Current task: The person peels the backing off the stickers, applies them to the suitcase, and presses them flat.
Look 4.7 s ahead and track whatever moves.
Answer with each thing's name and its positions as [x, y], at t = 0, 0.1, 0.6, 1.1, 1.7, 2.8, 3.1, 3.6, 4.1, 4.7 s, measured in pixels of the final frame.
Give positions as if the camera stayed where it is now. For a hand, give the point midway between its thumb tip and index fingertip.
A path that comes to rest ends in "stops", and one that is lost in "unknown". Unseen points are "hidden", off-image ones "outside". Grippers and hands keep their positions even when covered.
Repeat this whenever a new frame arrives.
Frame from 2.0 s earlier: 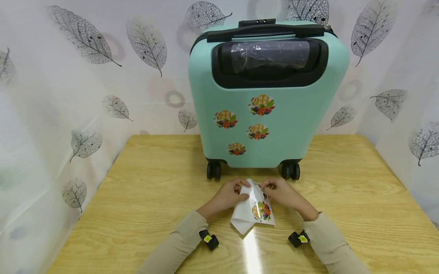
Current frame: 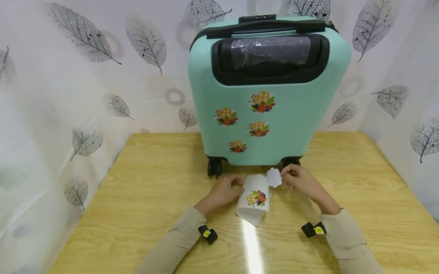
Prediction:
white sticker backing sheet: [254, 196] [255, 197] [255, 199] [258, 204] stops
colorful fruit sticker: [274, 177] [275, 178] [275, 178] [276, 177] [275, 175] [266, 171] [266, 169] [266, 167] stops
colorful fruit sticker: [257, 199] [259, 200] [254, 198] [259, 210] stops
left hand: [244, 186] [245, 186] [251, 189] [255, 196] [265, 187] [266, 181] [264, 178] [258, 171] [255, 168] [255, 169]
right hand: [283, 175] [284, 174] [285, 175] [285, 174] [285, 173] [276, 171] [275, 171] [275, 167] [274, 170] [272, 172]

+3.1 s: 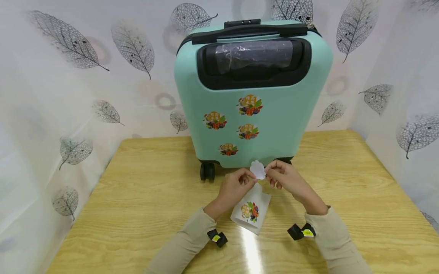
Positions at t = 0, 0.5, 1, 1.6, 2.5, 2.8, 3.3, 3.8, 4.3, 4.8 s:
colorful fruit sticker: [257, 170] [257, 169] [255, 167] [256, 167] [255, 169] [254, 172] [255, 171] [263, 167] [273, 156] [274, 152]
left hand: [255, 180] [250, 173] [246, 170] [246, 171] [243, 168] [244, 169] [246, 171] [254, 170] [263, 159] [263, 156]
right hand: [266, 172] [266, 168] [265, 171] [263, 173] [265, 177] [264, 179] [266, 175] [272, 169] [281, 158] [284, 156]

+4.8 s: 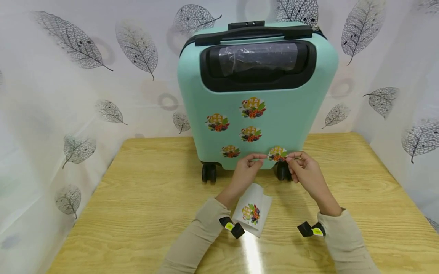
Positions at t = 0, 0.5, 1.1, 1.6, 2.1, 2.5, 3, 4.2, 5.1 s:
left hand: [265, 158] [266, 157] [265, 156] [265, 156] [264, 157] [269, 154] [274, 152] [272, 162] [273, 152]
right hand: [287, 159] [287, 156] [287, 155] [287, 156] [290, 158] [286, 158] [280, 153] [277, 161] [282, 153]

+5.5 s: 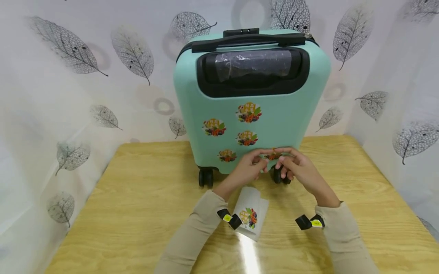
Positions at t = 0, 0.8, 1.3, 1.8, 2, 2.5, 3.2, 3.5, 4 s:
left hand: [271, 156] [268, 166] [254, 174] [230, 195] [229, 199] [234, 211] [238, 212] stops
right hand: [278, 154] [273, 165] [272, 174] [264, 193] [262, 199] [251, 217] [247, 217] [245, 219] [243, 218]

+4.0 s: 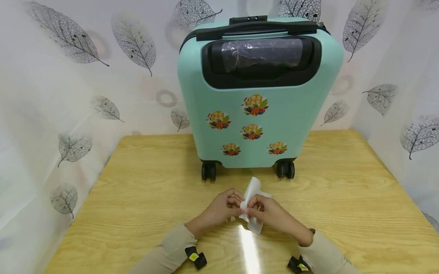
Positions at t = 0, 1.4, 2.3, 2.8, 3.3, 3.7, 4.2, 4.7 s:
white sticker backing sheet: [254, 205] [246, 206] [245, 202] [244, 202] [246, 205] stops
colorful fruit sticker: [246, 207] [255, 205] [265, 196] [267, 188] [267, 182] [268, 180] [268, 177] [268, 174]
left hand: [244, 206] [238, 209] [235, 209] [235, 201] [255, 193] [266, 188] [267, 188] [265, 185]
right hand: [246, 211] [259, 204] [273, 195] [277, 191] [277, 180] [277, 176] stops

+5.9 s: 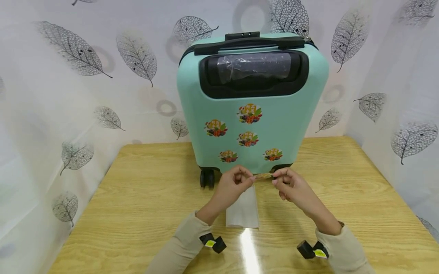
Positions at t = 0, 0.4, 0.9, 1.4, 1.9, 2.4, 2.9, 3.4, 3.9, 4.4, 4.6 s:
colorful fruit sticker: [263, 176] [264, 177] [272, 163] [282, 141] [289, 131] [286, 128] stops
left hand: [255, 179] [256, 179] [257, 167] [267, 149] [274, 141] [273, 138] [272, 138] [271, 137] [271, 141] [281, 134] [283, 129]
right hand: [273, 180] [271, 180] [280, 170] [291, 147] [298, 135] [295, 132] [294, 132] [295, 132] [295, 138] [293, 133] [286, 130]

